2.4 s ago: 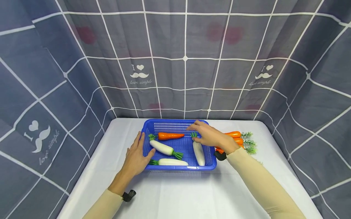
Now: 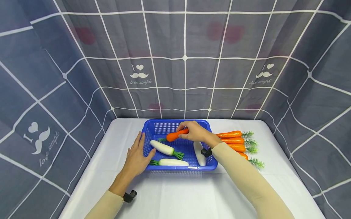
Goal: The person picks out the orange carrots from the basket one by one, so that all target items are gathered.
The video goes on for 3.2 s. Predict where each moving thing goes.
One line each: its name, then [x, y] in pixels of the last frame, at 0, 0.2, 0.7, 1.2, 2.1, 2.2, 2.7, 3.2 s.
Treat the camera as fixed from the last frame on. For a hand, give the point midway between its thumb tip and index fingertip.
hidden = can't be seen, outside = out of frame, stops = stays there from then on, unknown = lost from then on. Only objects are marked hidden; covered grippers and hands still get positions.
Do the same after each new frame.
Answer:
orange carrot: [177, 134] [178, 134] [186, 132] [201, 124] [224, 136] [225, 139] [227, 149] [229, 157]
right hand: [177, 135] [179, 134] [186, 126] [199, 117] [217, 130] [218, 134] [222, 150] [224, 159]

